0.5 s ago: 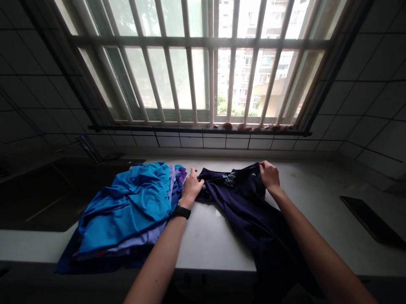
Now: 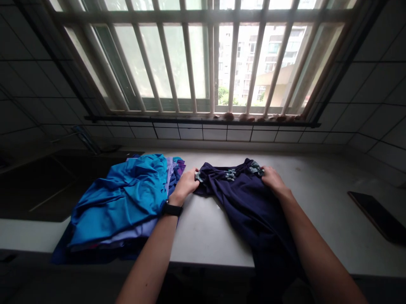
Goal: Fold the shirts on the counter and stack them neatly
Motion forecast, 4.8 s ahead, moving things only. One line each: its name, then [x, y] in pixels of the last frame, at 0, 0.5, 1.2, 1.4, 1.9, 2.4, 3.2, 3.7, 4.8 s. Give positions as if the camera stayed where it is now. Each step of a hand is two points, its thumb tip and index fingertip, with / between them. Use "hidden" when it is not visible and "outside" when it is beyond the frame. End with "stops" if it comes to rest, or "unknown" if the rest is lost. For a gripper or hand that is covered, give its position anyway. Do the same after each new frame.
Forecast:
dark navy shirt with patterned shoulders: [252, 213] [254, 212] [256, 213] [255, 214] [252, 211] [255, 214] [239, 217] [241, 212] [241, 214]
left hand: [197, 183]/[201, 174] [196, 174]/[194, 170] [183, 177]/[188, 168] [194, 181]/[199, 178] [188, 174]/[194, 174] [231, 218]/[223, 220] [212, 262]/[214, 239] [173, 224]/[181, 230] [190, 207]/[191, 206]
right hand: [262, 177]/[257, 170] [272, 173]/[269, 164] [283, 173]/[278, 165] [268, 176]/[265, 170] [271, 173]/[270, 170] [293, 237]/[295, 234] [278, 255]/[273, 235] [285, 246]/[273, 235] [295, 207]/[285, 207]

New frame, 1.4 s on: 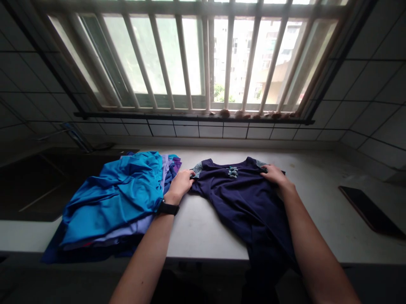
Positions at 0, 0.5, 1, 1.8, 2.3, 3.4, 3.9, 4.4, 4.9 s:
dark navy shirt with patterned shoulders: [251, 209] [247, 206] [250, 209] [235, 213] [236, 207] [235, 209] [238, 217] [229, 224] [230, 216]
left hand: [190, 178]/[195, 175] [183, 171]/[190, 171] [226, 213]/[218, 216] [208, 256]/[209, 234] [168, 220]/[176, 226] [185, 202]/[186, 201] [202, 254]/[220, 250] [175, 228]/[186, 224] [206, 229]/[213, 217]
right hand: [264, 173]/[260, 167] [266, 169]/[265, 167] [286, 230]/[288, 228] [272, 247]/[267, 229] [278, 238]/[267, 228] [287, 201]/[278, 201] [295, 216]/[289, 223] [271, 241]/[275, 265] [264, 177]/[264, 172]

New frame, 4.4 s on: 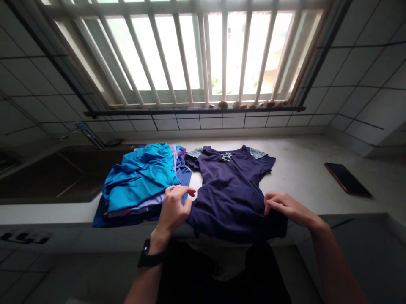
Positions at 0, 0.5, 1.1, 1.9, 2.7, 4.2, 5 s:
left hand: [189, 198]/[198, 196] [213, 200]/[218, 193] [188, 160]/[189, 158] [200, 162]/[197, 154] [203, 164]/[194, 148] [193, 157]/[190, 152] [197, 152]/[192, 143]
right hand: [264, 201]/[268, 218] [260, 159]/[260, 155] [266, 157]/[268, 157] [259, 155]/[257, 151] [249, 162]/[247, 158] [266, 149]/[268, 146] [248, 165]/[245, 162]

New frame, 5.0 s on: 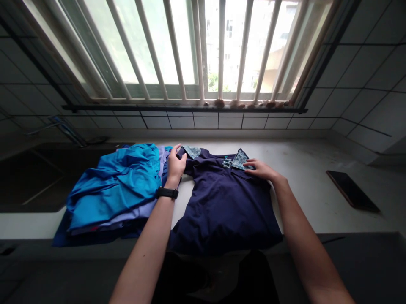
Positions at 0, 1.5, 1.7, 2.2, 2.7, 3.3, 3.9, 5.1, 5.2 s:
dark navy shirt with patterned shoulders: [227, 203] [226, 195] [227, 197] [225, 190] [222, 191] [222, 190] [220, 193] [220, 192] [220, 185]
left hand: [188, 155]/[183, 145] [209, 149]/[212, 143] [210, 153]/[212, 145] [210, 146]/[205, 134] [187, 200]/[177, 201] [180, 180]/[179, 180] [173, 218]/[167, 213] [149, 212]/[158, 208] [160, 173]/[167, 172]
right hand: [244, 171]/[241, 167] [239, 147]/[241, 146] [229, 149]/[235, 146] [234, 145]/[237, 136] [227, 175]/[224, 171] [229, 173]/[226, 169] [229, 173]/[226, 169] [291, 206]/[275, 198] [272, 167]/[264, 164]

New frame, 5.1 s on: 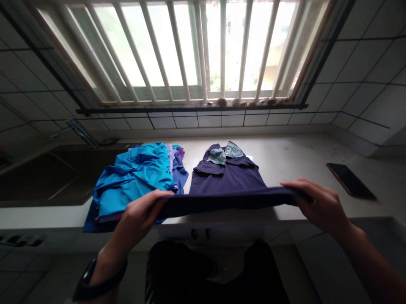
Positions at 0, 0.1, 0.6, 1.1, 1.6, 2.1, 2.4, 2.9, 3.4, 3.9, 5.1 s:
dark navy shirt with patterned shoulders: [227, 182] [226, 177] [227, 163] [227, 165] [228, 165] [228, 165] [227, 166] [230, 180] [231, 184] [231, 182] [228, 187]
left hand: [166, 199]/[172, 198] [174, 166]/[178, 166] [215, 164]/[216, 156] [220, 182]/[222, 170] [206, 169]/[205, 166] [203, 168]/[196, 164] [199, 166]/[199, 158] [210, 169]/[209, 165] [221, 192]/[223, 184] [214, 206]/[218, 208] [205, 162]/[200, 158]
right hand: [290, 192]/[276, 186] [273, 159]/[266, 158] [233, 162]/[231, 155] [228, 167]/[225, 158] [243, 183]/[242, 179] [244, 160]/[241, 158] [251, 166]/[245, 167] [249, 170]/[238, 166] [261, 174]/[249, 173] [258, 189]/[253, 191] [234, 161]/[239, 161]

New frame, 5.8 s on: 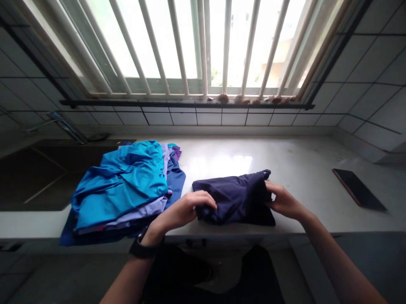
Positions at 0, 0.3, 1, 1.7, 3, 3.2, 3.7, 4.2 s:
dark navy shirt with patterned shoulders: [233, 199] [235, 207] [236, 203] [236, 200] [141, 188] [145, 189] [141, 188] [140, 189]
left hand: [200, 207]/[216, 208] [193, 213]/[211, 218] [212, 197]/[224, 189] [218, 196]/[213, 187] [124, 173]/[131, 165] [128, 173]/[132, 165] [122, 175]/[113, 169] [121, 175]/[113, 169]
right hand: [259, 198]/[258, 198] [272, 213]/[265, 217] [259, 190]/[244, 183] [252, 181]/[261, 177] [128, 175]/[130, 164] [128, 174]/[130, 163] [122, 173]/[132, 161] [123, 173]/[136, 163]

